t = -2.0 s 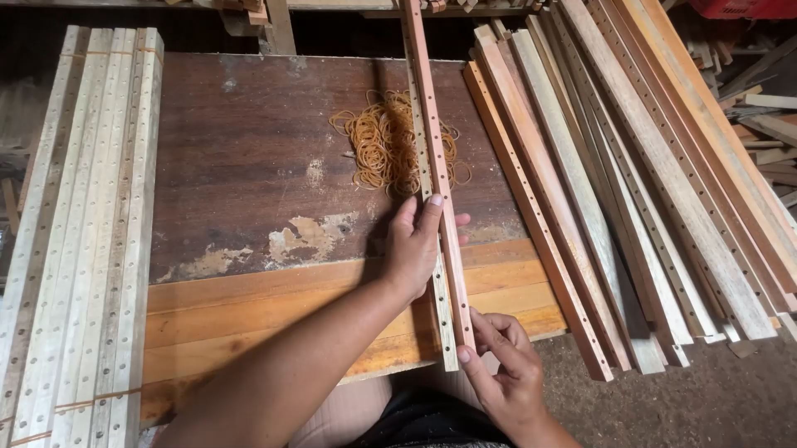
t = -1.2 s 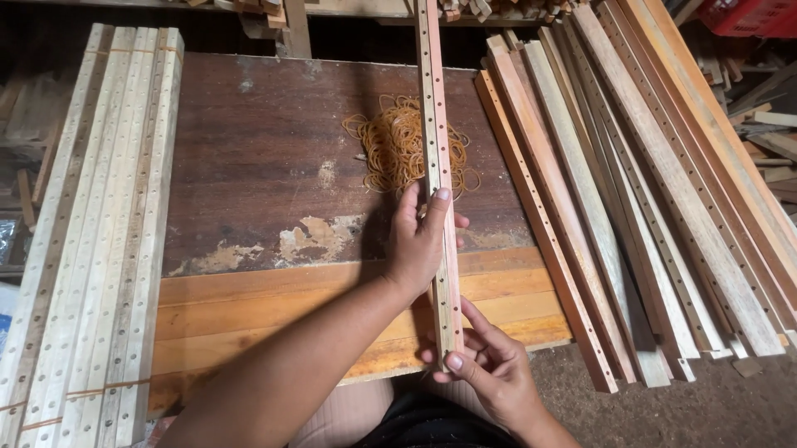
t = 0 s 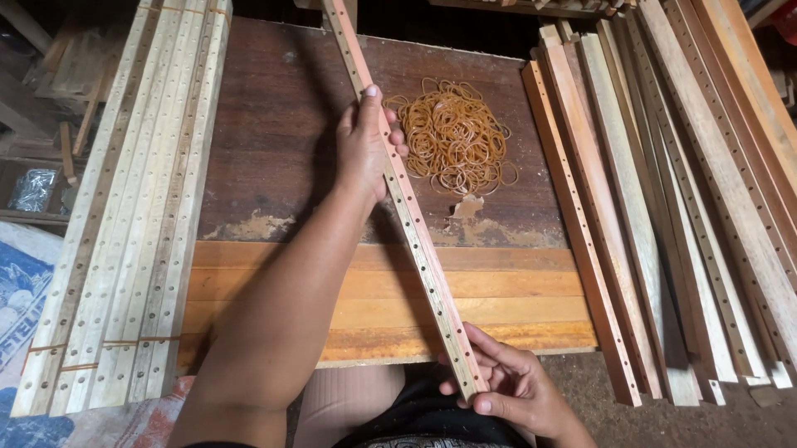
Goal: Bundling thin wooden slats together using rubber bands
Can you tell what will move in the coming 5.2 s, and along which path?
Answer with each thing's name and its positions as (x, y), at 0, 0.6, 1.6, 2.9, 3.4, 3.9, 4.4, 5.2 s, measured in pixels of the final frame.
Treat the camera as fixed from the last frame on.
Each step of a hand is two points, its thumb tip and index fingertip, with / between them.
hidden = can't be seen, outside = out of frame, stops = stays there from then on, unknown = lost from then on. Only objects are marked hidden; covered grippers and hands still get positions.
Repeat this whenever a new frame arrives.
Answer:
pair of pink and tan drilled slats: (395, 174) (384, 171) (361, 224) (401, 247) (408, 237) (407, 254) (398, 229) (385, 225)
tan rubber band: hidden hidden (516, 169) (476, 88) (507, 95) (503, 95) (469, 75) (448, 38)
left hand: (372, 90)/(384, 96) (367, 79)/(378, 94) (398, 143)/(390, 156) (426, 199)/(424, 216) (435, 197)/(433, 211) (439, 204)/(437, 220) (419, 183)/(417, 203) (409, 175)/(411, 186)
right hand: (470, 408)/(461, 324) (458, 412)/(450, 325) (520, 176)/(524, 169) (480, 79)/(469, 82) (512, 74)/(523, 76) (492, 77)/(501, 77) (469, 74)/(483, 64) (471, 12)/(461, 30)

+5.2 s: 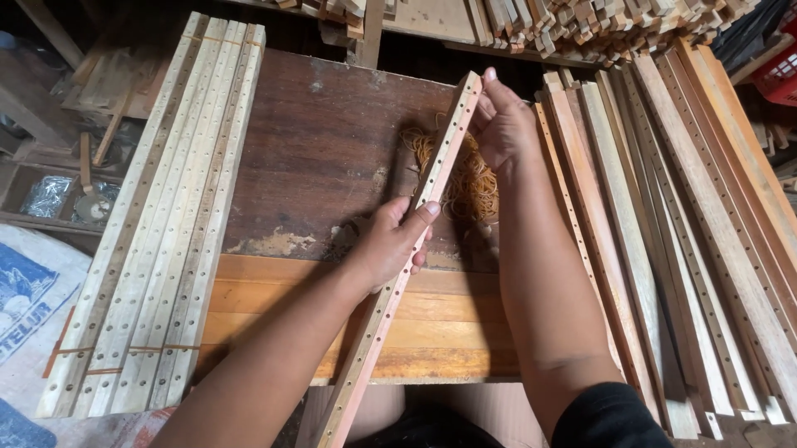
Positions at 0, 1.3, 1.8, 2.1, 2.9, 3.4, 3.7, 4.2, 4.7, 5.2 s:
pair of pink and tan drilled slats: (405, 255) (408, 259) (412, 265) (403, 276) (418, 152) (391, 216) (400, 242) (362, 264) (377, 254) (390, 246)
tan rubber band: (471, 91) (483, 101) (483, 120) hidden hidden (525, 367) (488, 419) outside hidden hidden
tan rubber band: hidden hidden hidden hidden hidden hidden hidden hidden (462, 155) (494, 115)
left hand: (432, 210)/(431, 220) (441, 211)/(433, 231) (442, 214)/(436, 233) (442, 223)/(439, 236) (360, 185)/(397, 160) (348, 161)/(329, 155) (371, 169)/(361, 163) (383, 179)/(380, 182) (408, 192)/(404, 192) (420, 199)/(413, 198)
right hand: (493, 71)/(483, 85) (493, 98)/(454, 114) (489, 108)/(467, 111) (479, 187)/(434, 142) (541, 201)/(549, 167) (433, 300)/(466, 291) (427, 309)/(425, 299) (402, 222)/(402, 233) (470, 165)/(465, 158) (491, 117)/(496, 104)

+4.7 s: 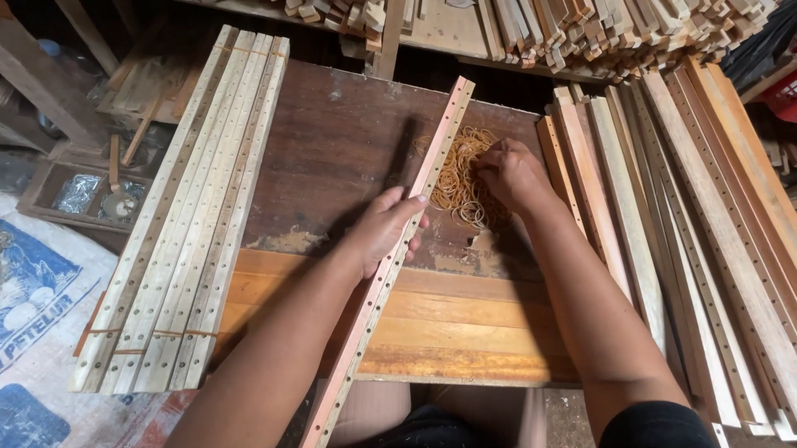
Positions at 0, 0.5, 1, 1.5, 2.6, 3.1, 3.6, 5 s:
pair of pink and tan drilled slats: (392, 255) (403, 251) (406, 255) (417, 265) (407, 237) (415, 251) (417, 254) (396, 253)
tan rubber band: (477, 164) (507, 128) (522, 113) (508, 129) (473, 77) (493, 94) (487, 112) (451, 94)
left hand: (425, 196)/(420, 197) (435, 203)/(428, 203) (436, 211)/(432, 210) (449, 226)/(445, 223) (428, 198)/(426, 185) (441, 216)/(446, 197) (443, 210)/(439, 205) (422, 189)/(418, 197)
right hand: (484, 174)/(480, 166) (506, 127)/(511, 115) (532, 102)/(535, 84) (502, 118)/(505, 98) (495, 78)/(502, 81) (493, 70)/(490, 62) (494, 84)/(468, 90) (438, 149)/(435, 157)

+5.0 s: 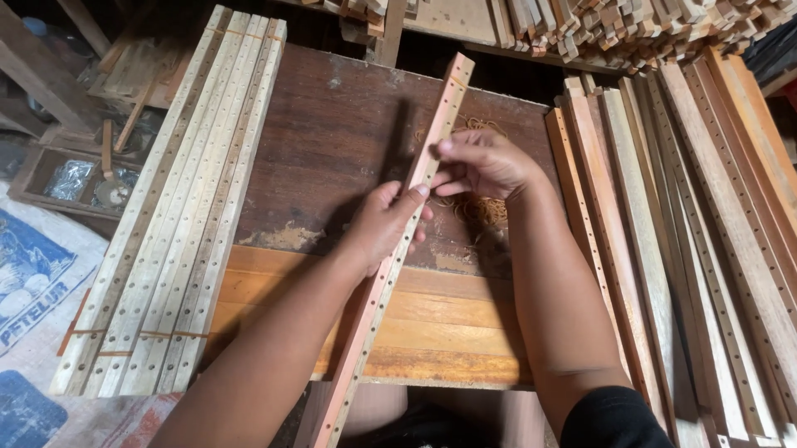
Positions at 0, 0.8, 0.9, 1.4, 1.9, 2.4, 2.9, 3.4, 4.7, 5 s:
pair of pink and tan drilled slats: (396, 249) (343, 222) (315, 214) (261, 193) (258, 194) (261, 191) (256, 200) (253, 190) stops
tan rubber band: hidden (275, 404) (258, 406) (228, 346) (225, 347) (222, 348) (219, 348) (213, 342) stops
tan rubber band: (457, 82) (401, 57) (364, 49) (291, 36) (288, 36) (295, 39) stops
left hand: (424, 185)/(420, 193) (286, 418)/(257, 389) (262, 415)/(235, 398) (209, 356)/(184, 349) (214, 358)/(194, 348) (272, 354)/(240, 346) (211, 371)/(98, 408) (298, 426)/outside (613, 270)/(604, 268) (596, 261)/(590, 271)
right hand: (442, 142)/(439, 150) (373, 112)/(373, 123) (333, 107)/(337, 119) (252, 103)/(261, 101) (239, 111)/(267, 88) (242, 126)/(253, 86) (245, 139)/(257, 109) (263, 141)/(285, 99) (611, 297)/(653, 268) (614, 294)/(624, 284)

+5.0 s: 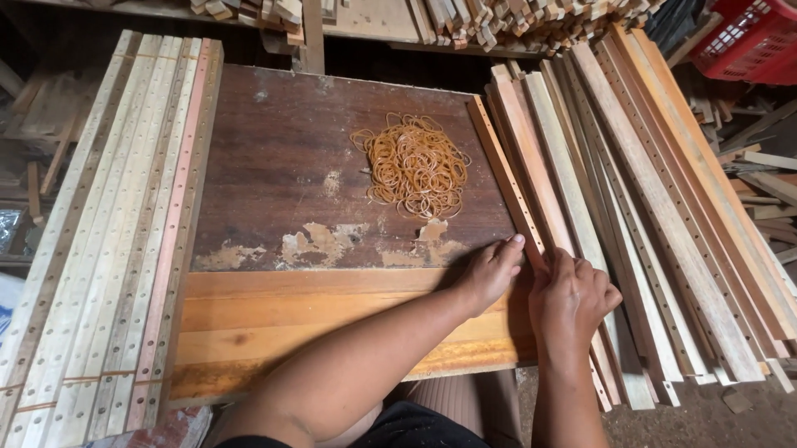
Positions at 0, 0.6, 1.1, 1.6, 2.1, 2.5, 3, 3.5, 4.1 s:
orange drilled wooden slat: (529, 239) (512, 231) (491, 215) (494, 224) (488, 220) (480, 213) (482, 206) (482, 197) (441, 197)
pale grey wooden slat: (579, 224) (579, 224) (580, 227) (558, 224) (522, 207) (496, 207) (498, 205) (494, 202) (453, 202)
left hand: (523, 235)/(523, 245) (519, 247)/(498, 233) (499, 225)/(478, 211) (500, 221)/(490, 222) (491, 210)/(479, 212) (487, 208)/(468, 209) (487, 198)/(469, 197) (491, 197)/(475, 190) (444, 146)/(448, 155)
right hand: (546, 263)/(554, 253) (526, 275)/(536, 272) (569, 283)/(593, 263) (554, 261)/(577, 248) (532, 247)/(542, 230) (508, 246)/(513, 226) (512, 277)/(514, 238) (490, 268)/(503, 234) (459, 282)/(472, 232)

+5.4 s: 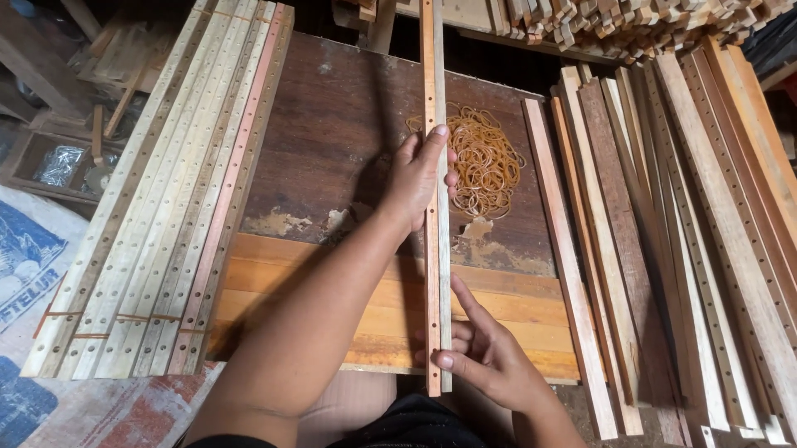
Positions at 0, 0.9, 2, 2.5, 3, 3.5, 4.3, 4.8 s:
orange drilled wooden slat: (432, 187) (429, 189) (387, 235) (383, 268) (394, 247) (392, 247) (400, 253) (399, 265)
pale grey wooden slat: (443, 187) (439, 189) (396, 239) (393, 271) (404, 249) (402, 250) (410, 256) (409, 270)
tan rubber band: hidden hidden hidden hidden (498, 143) (495, 149) (529, 106) (497, 112)
left hand: (443, 129)/(435, 128) (442, 131)/(445, 144) (415, 179)/(412, 191) (411, 224)/(408, 237) (418, 224)/(411, 238) (418, 226)/(409, 242) (420, 231)/(410, 248) (430, 236)/(417, 260)
right hand: (437, 358)/(453, 274) (425, 368)/(440, 283) (508, 210)/(511, 194) (511, 154)/(507, 154) (506, 139)/(506, 139) (501, 151)/(503, 146) (531, 89)/(543, 83) (499, 99)/(506, 103)

